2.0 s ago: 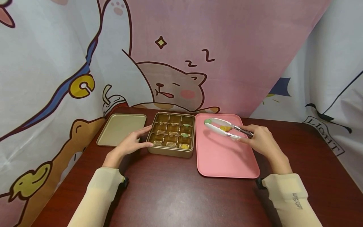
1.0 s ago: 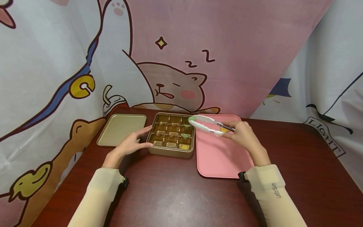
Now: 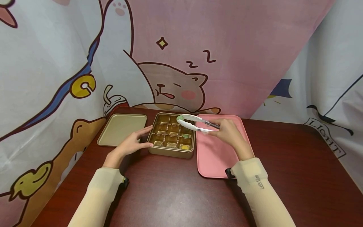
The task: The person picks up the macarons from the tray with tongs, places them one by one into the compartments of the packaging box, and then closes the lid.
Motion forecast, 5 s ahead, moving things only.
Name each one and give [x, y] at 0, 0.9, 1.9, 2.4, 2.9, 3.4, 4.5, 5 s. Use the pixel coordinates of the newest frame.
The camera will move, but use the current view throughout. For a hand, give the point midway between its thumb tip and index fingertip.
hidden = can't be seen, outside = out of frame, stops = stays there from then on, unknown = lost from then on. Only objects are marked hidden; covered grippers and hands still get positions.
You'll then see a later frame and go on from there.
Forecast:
white-tipped metal tongs: [202, 125] [200, 124] [221, 126] [232, 129] [239, 133] [243, 137] stops
green macaron: [180, 118] hidden [175, 124] stops
right hand: [210, 127] [210, 126] [230, 127] [243, 131] [250, 137] [254, 141] [258, 140] [258, 140]

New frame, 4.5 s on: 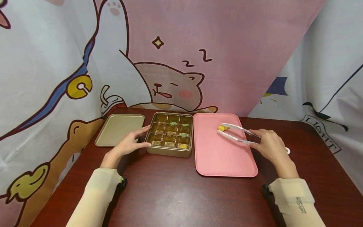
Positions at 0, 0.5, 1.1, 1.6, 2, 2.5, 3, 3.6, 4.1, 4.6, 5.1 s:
white-tipped metal tongs: [243, 135] [243, 135] [241, 136] [239, 136] [233, 133] [221, 130] [211, 130] [203, 130] [198, 130] stops
yellow macaron: [221, 128] [221, 129] [219, 129] [215, 129] [209, 126] [196, 124] [186, 125] [178, 126] [175, 127] [172, 128] [169, 133]
right hand: [255, 138] [255, 138] [254, 140] [251, 139] [246, 136] [233, 132] [222, 132] [214, 132] [209, 133] stops

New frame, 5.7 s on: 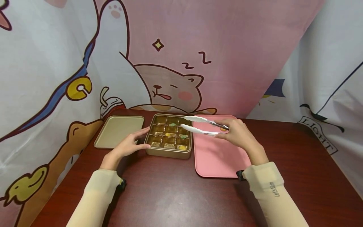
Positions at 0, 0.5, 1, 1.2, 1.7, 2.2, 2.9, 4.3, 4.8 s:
white-tipped metal tongs: [209, 127] [221, 127] [231, 129] [234, 130] [239, 133] [241, 135] [242, 136] [242, 139] [242, 140]
right hand: [219, 129] [232, 130] [242, 132] [245, 133] [249, 135] [252, 137] [254, 139] [253, 143] [254, 144]

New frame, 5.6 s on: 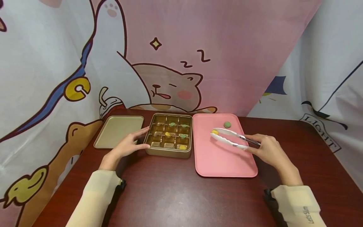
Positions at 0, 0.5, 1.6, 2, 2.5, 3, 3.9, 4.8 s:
white-tipped metal tongs: [238, 140] [233, 140] [213, 139] [201, 140] [195, 142] [204, 135] [234, 128] [242, 130]
yellow macaron: [215, 132] [210, 133] [188, 134] [177, 136] [172, 140] [169, 145] stops
right hand: [250, 144] [246, 144] [225, 142] [213, 142] [205, 143] [215, 138] [245, 131] [253, 134]

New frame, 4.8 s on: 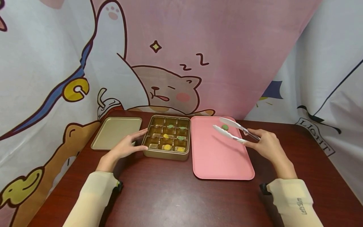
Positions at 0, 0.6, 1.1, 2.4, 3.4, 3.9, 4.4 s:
white-tipped metal tongs: [239, 132] [242, 134] [241, 137] [238, 140] [210, 140] [188, 140] [178, 142]
green macaron: [225, 127] [225, 127] [223, 127] [217, 131] [186, 132] [164, 135] [155, 138]
right hand: [251, 137] [253, 139] [252, 141] [250, 145] [222, 143] [200, 143] [190, 144]

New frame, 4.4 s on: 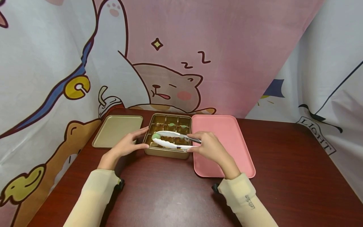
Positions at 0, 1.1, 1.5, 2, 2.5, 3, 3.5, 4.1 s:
white-tipped metal tongs: [179, 141] [186, 138] [200, 131] [220, 129] [235, 133] [238, 139] [239, 142] [243, 142]
green macaron: [156, 136] [155, 145] stops
right hand: [191, 142] [197, 139] [211, 134] [231, 132] [246, 137] [248, 142] [248, 145] [254, 146]

